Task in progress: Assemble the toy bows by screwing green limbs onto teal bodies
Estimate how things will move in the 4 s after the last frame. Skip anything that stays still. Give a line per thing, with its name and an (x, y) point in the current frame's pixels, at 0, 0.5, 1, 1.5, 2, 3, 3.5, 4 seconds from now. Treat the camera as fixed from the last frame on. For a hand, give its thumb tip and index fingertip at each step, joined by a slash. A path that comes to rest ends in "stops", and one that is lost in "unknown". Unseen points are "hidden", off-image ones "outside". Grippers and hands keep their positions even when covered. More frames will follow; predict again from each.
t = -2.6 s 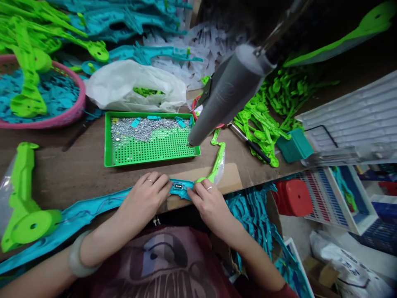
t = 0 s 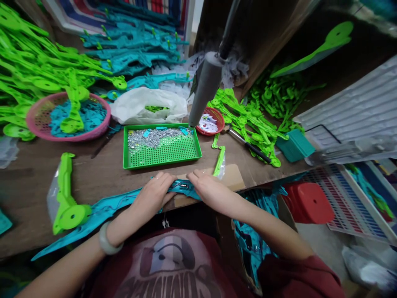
left hand: (176, 190)/(178, 183) (178, 191)/(180, 183) (168, 196)/(175, 191) (166, 193)/(173, 189) (168, 195)/(173, 191) (174, 192)/(175, 193) (178, 189)/(175, 193) (178, 189)/(183, 187)
right hand: (194, 187)/(189, 186) (184, 181)/(182, 182) (182, 180)/(182, 182) (186, 180)/(187, 186) (192, 184)/(190, 185) (192, 192)/(189, 185) (195, 192)/(193, 191) (197, 194)/(194, 195)

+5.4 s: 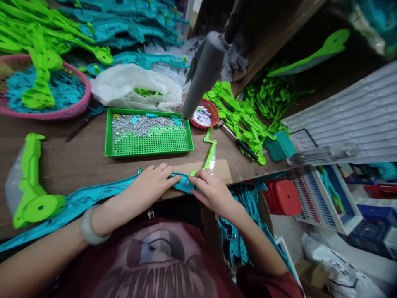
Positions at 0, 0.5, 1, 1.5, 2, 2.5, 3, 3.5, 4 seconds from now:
left hand: (167, 181)/(179, 176) (166, 183)/(169, 182) (173, 193)/(178, 188) (177, 191)/(175, 190) (171, 187)/(175, 185) (170, 194)/(176, 190) stops
right hand: (193, 188)/(189, 182) (181, 187)/(181, 190) (180, 184)/(179, 186) (178, 187)/(178, 188) (179, 183)/(180, 186) (180, 195)/(176, 185) (179, 190)/(178, 183) (180, 180)/(179, 181) (179, 178)/(179, 181)

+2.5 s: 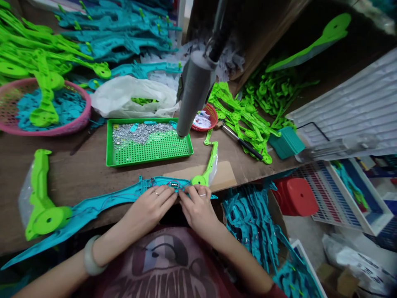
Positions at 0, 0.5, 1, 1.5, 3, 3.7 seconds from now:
left hand: (172, 201)/(178, 196) (171, 202)/(178, 194) (169, 201)/(180, 193) (169, 202)/(179, 195) (151, 208)/(158, 199) (153, 206)/(159, 199)
right hand: (182, 201)/(178, 191) (181, 196)/(180, 189) (182, 186)/(181, 186) (181, 184)/(182, 186) (148, 184)/(151, 187) (184, 191)/(180, 189)

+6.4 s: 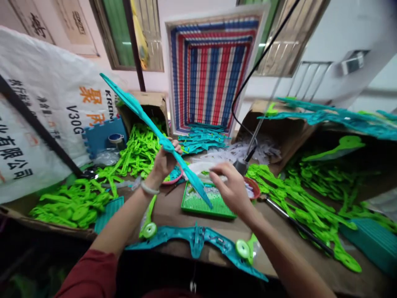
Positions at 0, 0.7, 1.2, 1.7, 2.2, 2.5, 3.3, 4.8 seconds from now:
teal bow cover shell: (167, 146) (182, 175) (200, 224) (199, 232) (197, 232) (196, 232) (197, 234) (204, 239)
gray electric screwdriver: (239, 169) (239, 169) (239, 169) (239, 169) (239, 169) (239, 169) (239, 169) (228, 174)
left hand: (170, 138)/(171, 140) (190, 178)/(187, 177) (154, 282)/(163, 272) (145, 296)/(152, 288) (157, 292)/(163, 283) (161, 291)/(166, 282) (172, 297)/(179, 290) (202, 247)/(208, 240)
right hand: (208, 177)/(206, 176) (181, 191)/(179, 185) (210, 223)/(201, 210) (205, 235)/(197, 222) (210, 235)/(200, 223) (209, 231)/(205, 227) (207, 238)/(207, 227) (213, 179)/(218, 174)

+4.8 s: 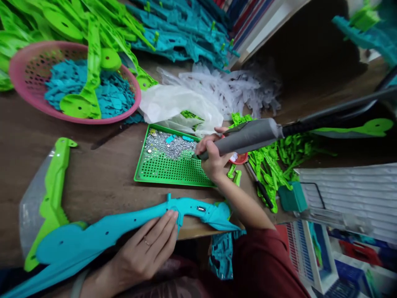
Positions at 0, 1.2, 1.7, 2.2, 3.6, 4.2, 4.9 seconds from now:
gray electric screwdriver: (242, 139) (247, 195) (223, 236) (255, 186) hidden (239, 141) (267, 221)
left hand: (169, 244)/(178, 227) (168, 245)/(177, 230) (170, 251)/(173, 242) (171, 247)/(177, 231) (165, 239)/(175, 221) (168, 237)/(176, 221) (166, 236)/(178, 220)
right hand: (208, 141)/(215, 129) (204, 192)/(195, 160) (150, 232)/(155, 216) (189, 185)/(186, 180) unknown

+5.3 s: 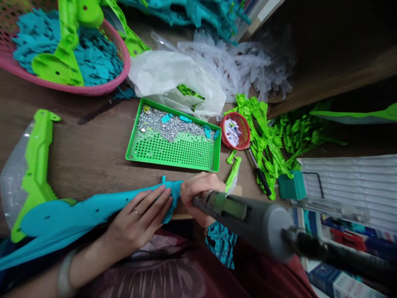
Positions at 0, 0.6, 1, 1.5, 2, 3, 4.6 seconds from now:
teal bow cover shell: (161, 197) (164, 200) (164, 200) (164, 200) (165, 209) (158, 194) (165, 198)
gray electric screwdriver: (245, 218) (313, 135) (247, 113) (239, 110) (229, 95) (233, 95) hidden
small teal battery cover: (166, 118) (165, 123) (165, 126) (195, 177) (206, 198) (200, 195) (199, 194)
left hand: (163, 215)/(174, 202) (166, 118)/(166, 121) (166, 125)/(171, 120) (194, 177)/(196, 179) (202, 196)/(204, 200) (190, 208)/(200, 197) (194, 212)/(199, 204)
right hand: (181, 210)/(182, 203) (256, 134)/(258, 117) (211, 121)/(214, 108) (209, 118)/(206, 112) (193, 115)/(203, 108) (197, 116)/(205, 110) unknown

